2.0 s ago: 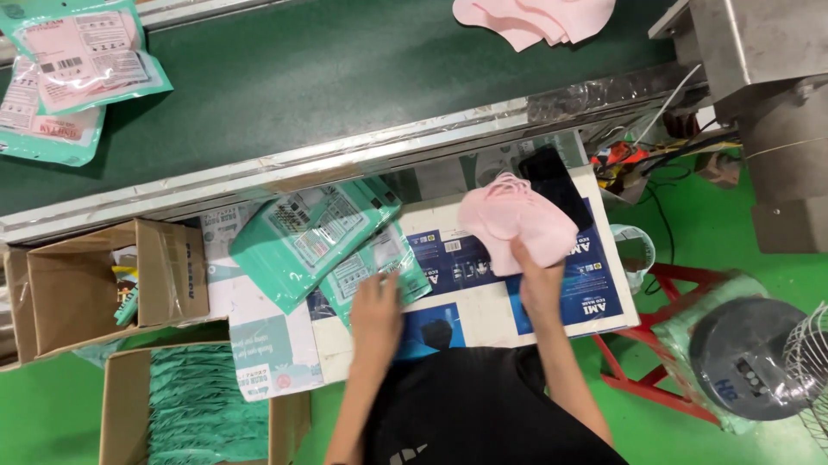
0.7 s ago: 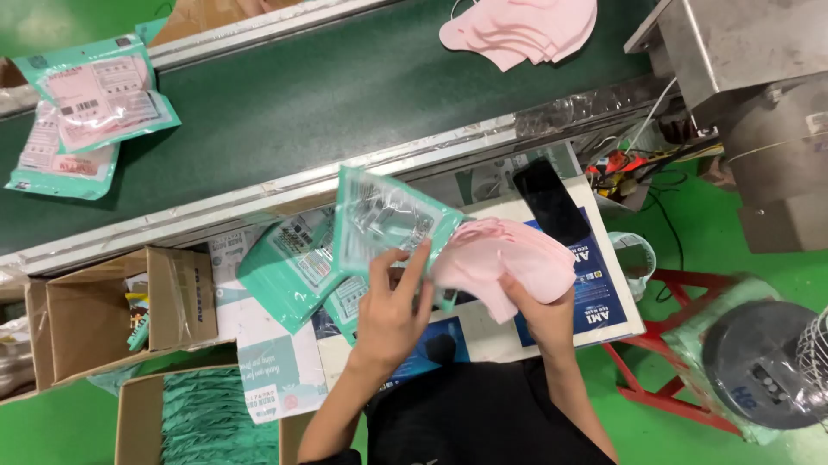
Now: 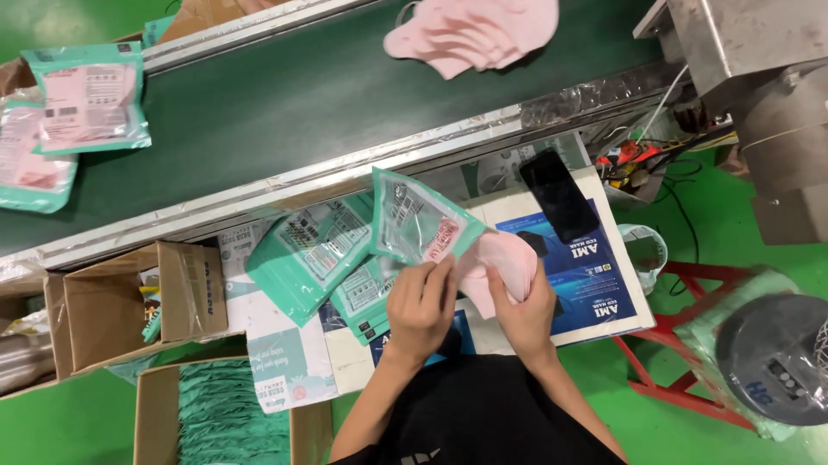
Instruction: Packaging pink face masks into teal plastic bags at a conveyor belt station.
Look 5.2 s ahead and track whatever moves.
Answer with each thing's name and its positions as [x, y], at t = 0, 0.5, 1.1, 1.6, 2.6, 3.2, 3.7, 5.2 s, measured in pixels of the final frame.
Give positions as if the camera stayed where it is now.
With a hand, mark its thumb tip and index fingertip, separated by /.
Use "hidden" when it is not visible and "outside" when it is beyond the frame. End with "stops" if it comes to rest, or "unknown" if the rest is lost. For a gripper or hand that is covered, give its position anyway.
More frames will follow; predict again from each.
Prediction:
stack of pink face masks: [489, 267] [467, 283] [449, 267] [496, 339] hidden [470, 338] [446, 324] [124, 156]
teal plastic bag: [420, 226] [418, 252] [454, 264] [497, 333] [509, 326] [472, 332] [448, 318] [123, 160]
left hand: [449, 272]/[446, 257] [466, 298]/[474, 277] [482, 317]/[488, 296] [458, 307]/[465, 296] [461, 312]/[461, 304] [418, 305]/[423, 297] [376, 294]/[373, 287] [438, 285]/[441, 284]
right hand: [489, 270]/[508, 248] [490, 287]/[494, 256] [479, 283]/[473, 263] [489, 311]/[483, 295] [506, 303]/[495, 291] [497, 297]/[491, 279] [493, 297]/[494, 288] [466, 268]/[463, 260]

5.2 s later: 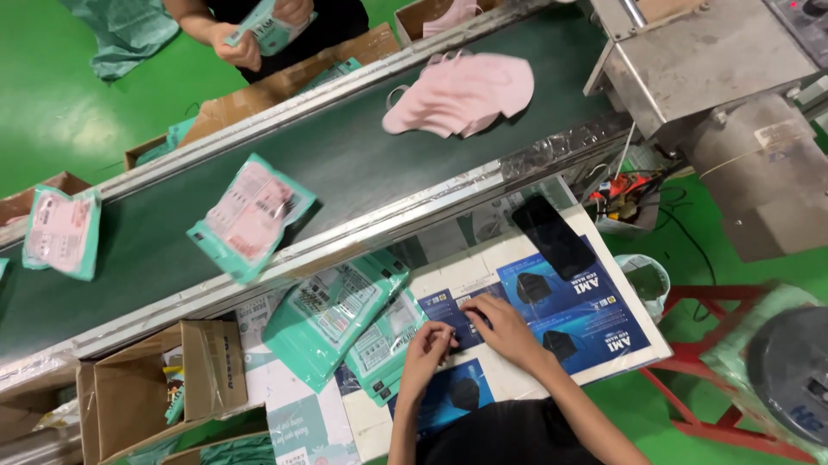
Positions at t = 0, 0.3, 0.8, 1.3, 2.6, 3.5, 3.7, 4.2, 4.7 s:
stack of pink face masks: [462, 93] [462, 93] [341, 108] [437, 286] [495, 293] [453, 387] [476, 354] [498, 301] [460, 327]
teal plastic bag: [387, 344] [387, 344] [387, 344] [387, 344] [380, 343] [367, 322] [374, 290] [382, 295] [382, 299]
left hand: [447, 333]/[451, 332] [346, 241]/[329, 222] [352, 123]/[321, 119] [462, 322]/[420, 268] [399, 383]/[396, 354] [379, 351]/[387, 323] [424, 346]/[428, 318] [452, 323]/[443, 298] [454, 325]/[445, 307]
right hand: [470, 314]/[466, 306] [445, 217]/[441, 196] [381, 166]/[389, 127] [472, 309]/[468, 250] [519, 307]/[529, 280] [503, 405]/[472, 377] [514, 370]/[504, 337] [511, 322]/[516, 296] [477, 335]/[474, 317]

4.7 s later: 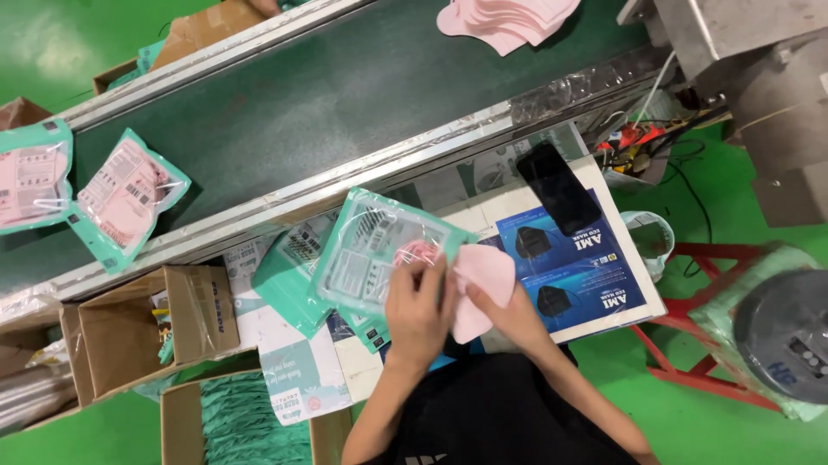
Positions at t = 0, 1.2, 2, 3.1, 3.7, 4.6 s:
stack of pink face masks: [468, 282] [441, 265] hidden [455, 292] [450, 297] [174, 164]
teal plastic bag: [388, 256] [447, 266] [476, 295] [456, 286] [449, 290] [173, 168]
left hand: [455, 275]/[447, 256] [490, 315]/[496, 291] [464, 294]/[462, 281] [419, 299]/[417, 291] [402, 312]/[381, 295] [441, 260]/[448, 244]
right hand: [477, 284]/[475, 266] [482, 270]/[473, 258] [491, 294]/[484, 279] [501, 279]/[495, 264] [503, 261]/[502, 255] [478, 227]/[474, 216]

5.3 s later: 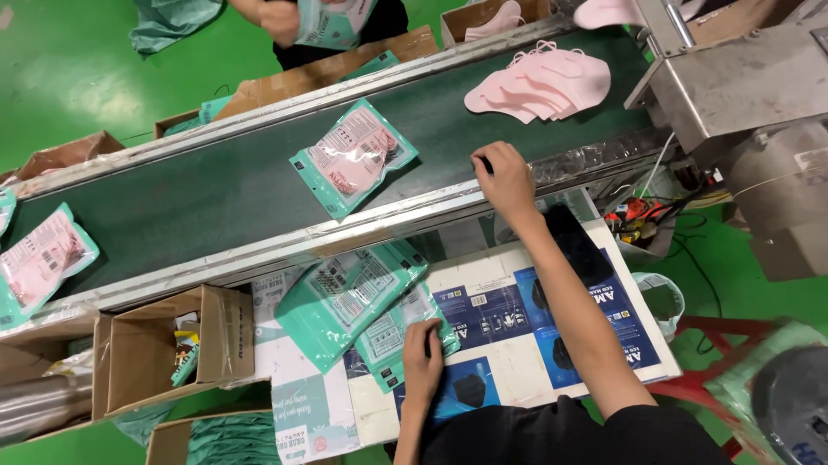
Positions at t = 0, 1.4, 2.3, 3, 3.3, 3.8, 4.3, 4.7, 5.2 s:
stack of pink face masks: [540, 84] [403, 262] [500, 318] [499, 307] [505, 299] [506, 343] [471, 419] [474, 425] [499, 408]
teal plastic bag: [401, 336] [401, 336] [401, 336] [401, 336] [401, 336] [410, 342] [429, 352] [470, 398] [475, 361]
left hand: [433, 332]/[436, 322] [395, 313]/[384, 273] [511, 348]/[473, 282] [484, 331]/[481, 306] [501, 349]/[485, 324] [409, 391]/[417, 356] [417, 367]/[415, 351] [425, 358]/[434, 338] [420, 336]/[429, 312]
right hand: [476, 160]/[479, 156] [417, 326]/[400, 288] [505, 342]/[512, 288] [509, 328]/[520, 293] [510, 325]/[519, 297] [528, 365]/[525, 339] [508, 426]/[473, 405] [499, 410]/[477, 392] [524, 407]/[501, 375]

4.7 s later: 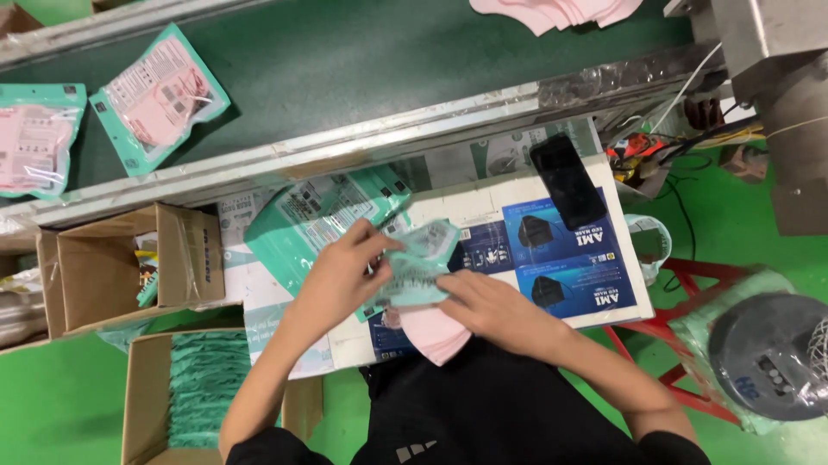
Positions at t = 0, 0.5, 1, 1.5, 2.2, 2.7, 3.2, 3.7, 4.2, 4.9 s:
stack of pink face masks: [435, 331] [460, 314] [521, 238] [482, 247] [438, 247] [430, 238] hidden hidden hidden [412, 252]
teal plastic bag: [414, 265] [421, 236] [430, 187] [428, 208] [424, 214] [454, 238] [478, 251] [486, 255] [473, 253] [420, 246]
left hand: [390, 266]/[400, 246] [385, 243]/[396, 217] [457, 248]/[455, 213] [457, 245]/[452, 221] [456, 257]/[465, 239] [465, 275]/[474, 251] [450, 248]/[455, 236] [453, 261]/[462, 251] [440, 264]/[450, 254] [381, 240]/[381, 235]
right hand: [463, 319]/[442, 302] [488, 317]/[469, 285] [512, 264]/[519, 242] [483, 268]/[486, 245] [476, 256]/[473, 217] [461, 255]/[457, 232] [484, 260]/[485, 241] [488, 259]/[486, 247] [491, 254]/[488, 242] [487, 241]/[485, 228]

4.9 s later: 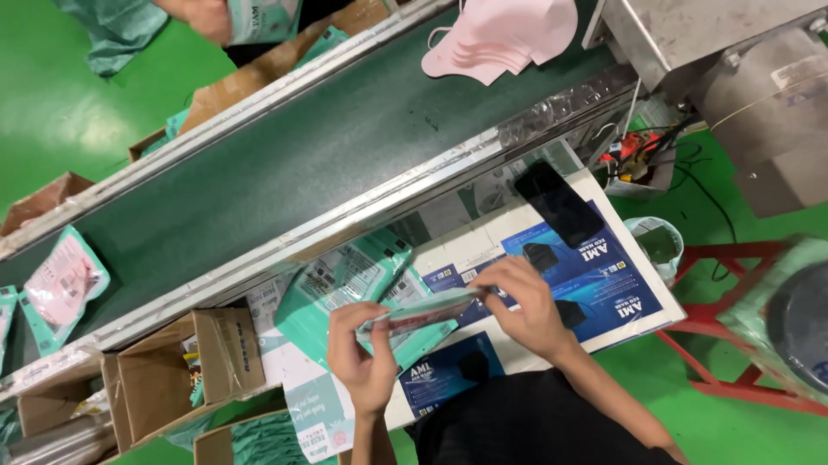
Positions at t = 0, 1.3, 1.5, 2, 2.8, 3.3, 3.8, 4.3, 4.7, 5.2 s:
stack of pink face masks: [420, 316] [136, 215] stops
teal plastic bag: [420, 311] [138, 217] stops
stack of pink face masks: [502, 36] [502, 36] [502, 36] [326, 110] [445, 293] [467, 312] [471, 283] [522, 267] [487, 318] [486, 303]
left hand: [382, 315]/[379, 311] [411, 304]/[403, 286] [411, 318]/[406, 300] [393, 313]/[386, 292] [457, 315]/[445, 289] [487, 324]/[453, 273] [479, 311]/[480, 292] [422, 351]/[414, 329] [430, 363]/[418, 337] [422, 368]/[422, 344]
right hand: [484, 294]/[477, 283] [484, 275]/[483, 258] [428, 218]/[443, 172] [349, 145]/[330, 114] [483, 294]/[519, 230] [485, 333]/[487, 274] [492, 301]/[499, 266] [536, 279]/[540, 258] [508, 327]/[508, 312] [507, 315]/[507, 303]

